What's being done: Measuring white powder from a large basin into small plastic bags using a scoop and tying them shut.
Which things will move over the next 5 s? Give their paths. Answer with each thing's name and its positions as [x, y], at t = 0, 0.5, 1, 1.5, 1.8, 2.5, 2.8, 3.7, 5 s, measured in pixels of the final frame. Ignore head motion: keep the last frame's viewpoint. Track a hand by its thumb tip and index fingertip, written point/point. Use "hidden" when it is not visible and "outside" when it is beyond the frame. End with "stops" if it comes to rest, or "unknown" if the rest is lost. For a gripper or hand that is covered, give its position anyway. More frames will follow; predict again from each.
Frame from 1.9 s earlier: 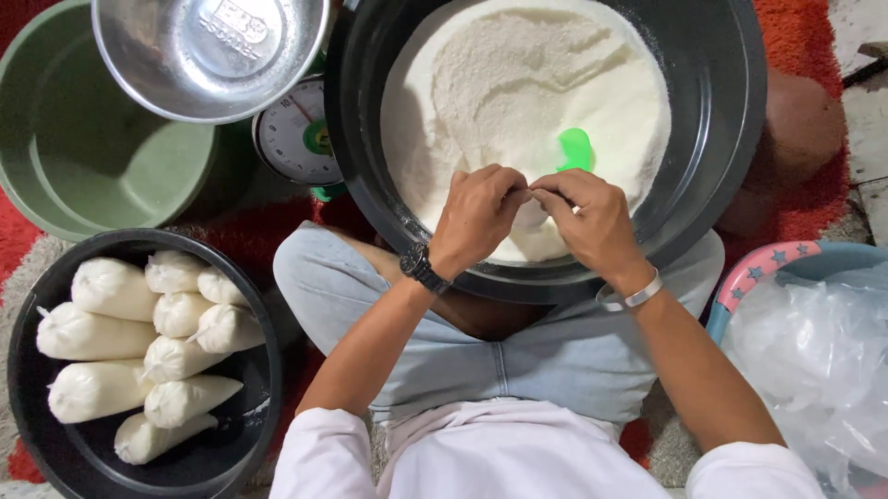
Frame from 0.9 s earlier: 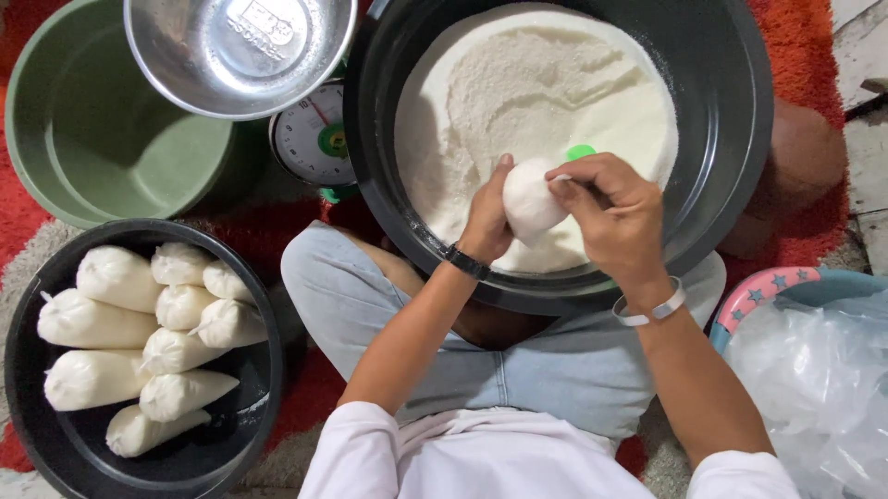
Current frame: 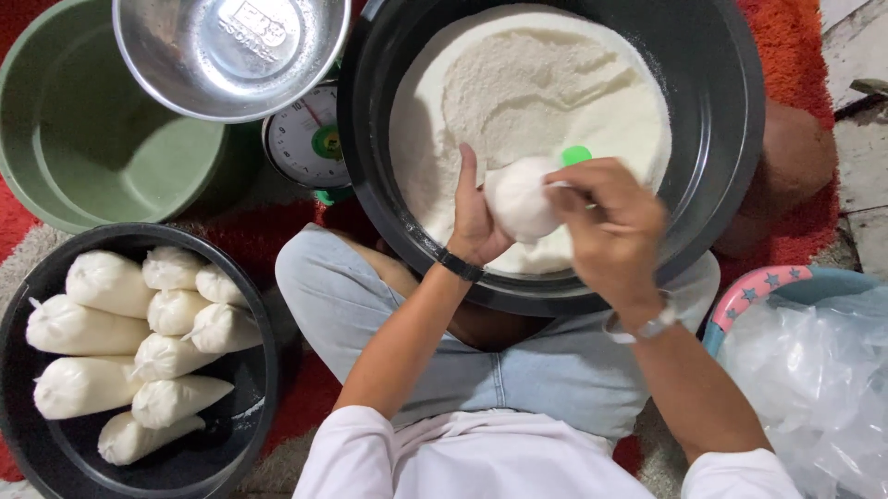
plastic bag filled with white powder: [526, 198] [538, 182] [540, 190] [531, 201] [526, 211] [519, 220] [510, 221] [518, 221] [521, 206]
left hand: [458, 150]/[524, 159] [462, 146]/[518, 158] [496, 170]/[509, 140] [550, 189]/[552, 158] [528, 194]/[531, 185] [529, 194]/[532, 189] [525, 192]/[526, 180] [513, 198]/[519, 194] [514, 195]/[509, 195]
right hand: [558, 185]/[556, 183] [576, 170]/[568, 172] [559, 164]/[554, 162] [554, 168]/[539, 164] [556, 182]/[538, 187] [536, 192]/[530, 188] [527, 195]/[524, 192] [530, 204]/[527, 198] [499, 233]/[528, 174]

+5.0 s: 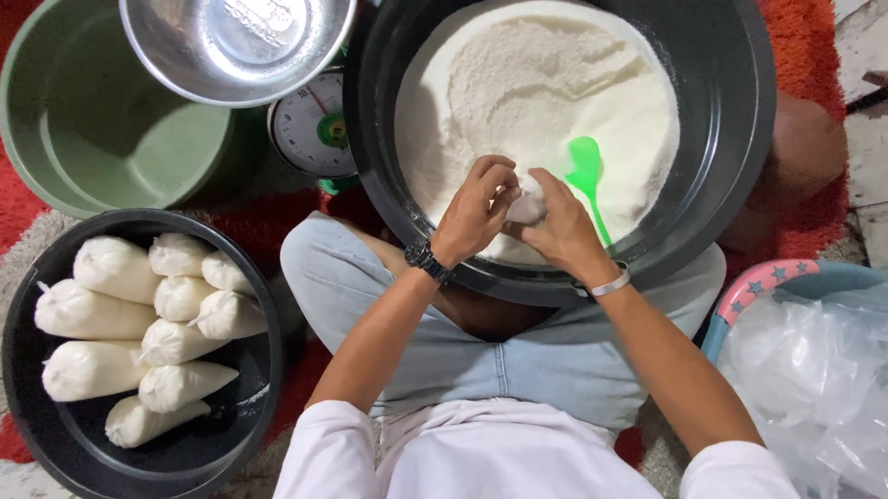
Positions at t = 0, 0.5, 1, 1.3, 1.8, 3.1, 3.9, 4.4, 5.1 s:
plastic bag filled with white powder: [524, 202] [541, 183] [547, 169] [529, 168] [380, 173] [160, 333] hidden hidden [233, 371]
small clear plastic bag: hidden hidden hidden hidden hidden hidden hidden outside [579, 126]
left hand: [518, 191]/[513, 191] [506, 145]/[514, 147] [506, 152]/[525, 135] [549, 206]/[518, 132] [427, 204]/[362, 136] [200, 324]/[168, 323] [555, 170]/[562, 164] [524, 166]/[529, 164] [515, 103]/[522, 86]
right hand: [502, 230]/[532, 170] [546, 196]/[573, 149] [518, 200]/[568, 134] [531, 212]/[545, 145] [544, 176]/[554, 146] [551, 208]/[553, 188] [809, 363]/[843, 354] outside [666, 88]/[637, 78]

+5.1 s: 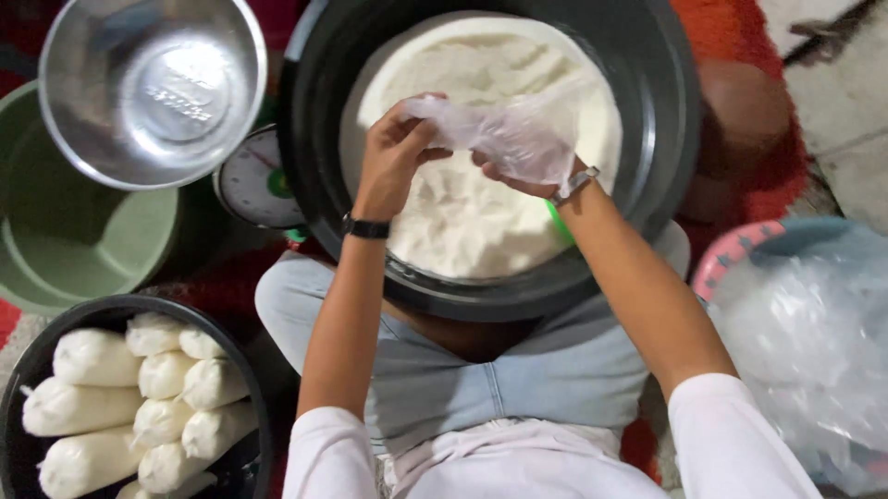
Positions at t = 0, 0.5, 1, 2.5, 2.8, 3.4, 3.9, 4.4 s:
small clear plastic bag: [502, 130] [445, 144] [481, 122] [457, 164] [449, 176] [454, 175] [475, 177] [492, 219]
left hand: [434, 120]/[439, 102] [431, 117]/[428, 123] [453, 146]/[430, 94] [461, 163]/[470, 143] [413, 173]/[429, 161] [427, 191]/[443, 164] [441, 189]/[464, 163] [461, 273]/[470, 232]
right hand: [575, 81]/[550, 74] [547, 115]/[545, 79] [516, 116]/[514, 122] [472, 155]/[479, 161] [468, 159]/[462, 139] [462, 177]/[461, 162] [481, 180]/[479, 178] [526, 254]/[526, 230]

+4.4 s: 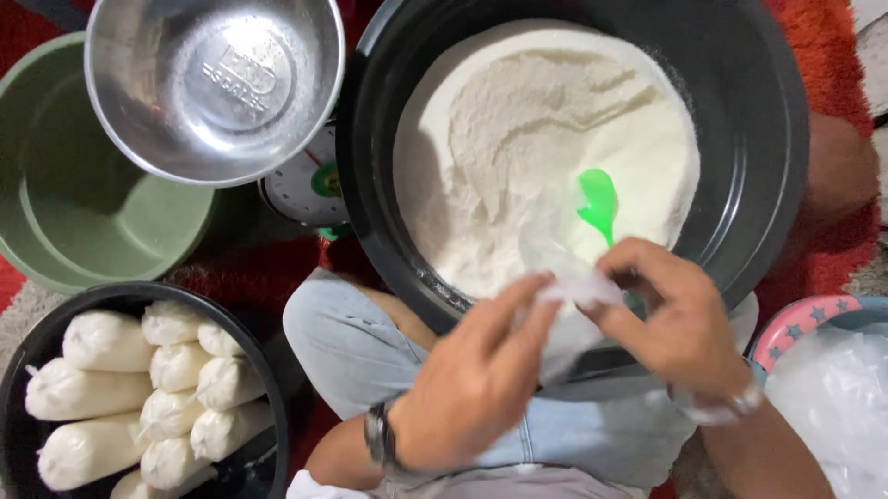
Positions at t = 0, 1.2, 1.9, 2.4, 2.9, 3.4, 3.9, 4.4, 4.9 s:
small clear plastic bag: [566, 270] [516, 214] [524, 213] [525, 205] [532, 210] [526, 213] stops
green plastic scoop: [598, 201] [590, 194] [583, 186] [537, 163] [589, 180] [571, 214] [567, 216] stops
left hand: [534, 331]/[553, 291] [498, 226]/[505, 177] [501, 233]/[516, 181] [502, 229]/[518, 172] [507, 229]/[524, 174] [517, 236]/[535, 181] [515, 241]/[535, 183] stops
right hand: [592, 306]/[595, 282] [596, 230]/[622, 220] [590, 198]/[594, 202] [574, 185]/[573, 194] [645, 197]/[641, 212] [623, 225]/[625, 243] [619, 228]/[615, 235] [612, 227]/[613, 227] [608, 228]/[615, 231]

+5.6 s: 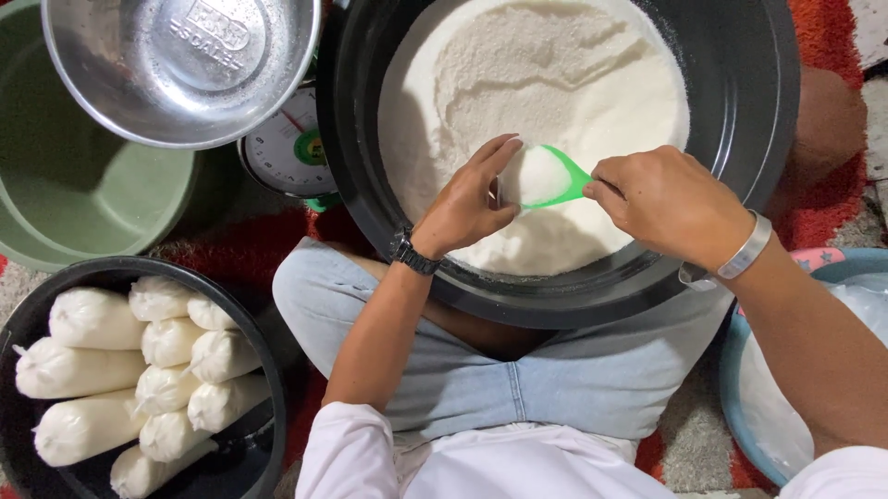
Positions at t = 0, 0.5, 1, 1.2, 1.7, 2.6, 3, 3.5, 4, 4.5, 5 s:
green plastic scoop: [552, 177] [553, 181] [554, 180] [552, 181] [545, 176] [555, 162] [538, 125] [516, 117] [599, 143] [628, 171] [568, 177]
left hand: [508, 212]/[521, 144] [509, 212]/[521, 145] [510, 212]/[520, 144] [510, 212]/[520, 143] [508, 209]/[517, 142] [508, 201]/[507, 133] [510, 204]/[512, 134] [504, 193]/[507, 137] [504, 199]/[512, 135] stops
right hand: [595, 188]/[612, 197] [594, 194]/[612, 202] [594, 191]/[609, 197] [593, 193]/[608, 198] [591, 193]/[613, 201] [593, 210]/[598, 174] [514, 166]/[560, 136] [544, 170]/[547, 130] [628, 167]/[630, 156] [664, 192]/[669, 190] [582, 183]/[588, 187]

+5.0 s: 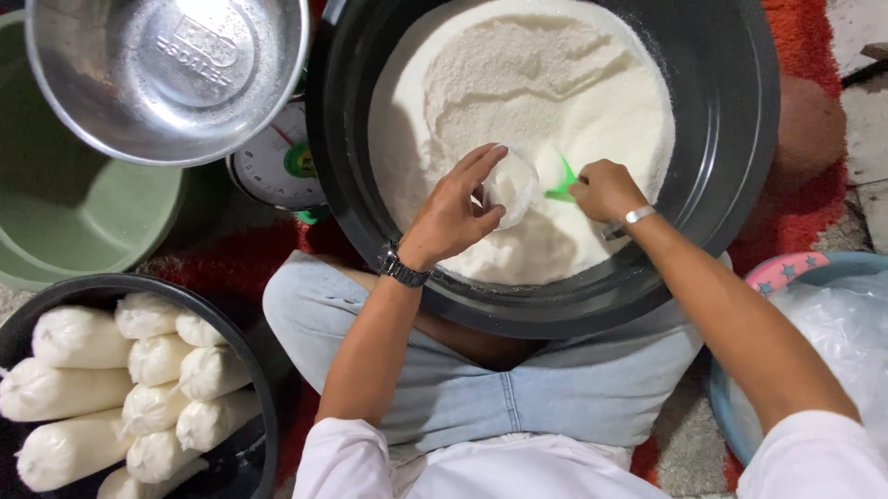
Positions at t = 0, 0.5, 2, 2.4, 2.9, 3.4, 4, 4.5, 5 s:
green plastic scoop: [562, 182] [532, 143] [550, 181] [544, 187] [548, 189] [547, 189] [549, 188] [548, 186] [549, 195]
right hand: [576, 188]/[582, 191] [565, 167]/[566, 168] [608, 199]/[603, 186] [601, 202]/[600, 190] [600, 205]/[602, 196] [597, 204]/[604, 201] [598, 205]/[605, 203] [597, 207]/[606, 205] [596, 211]/[611, 215]

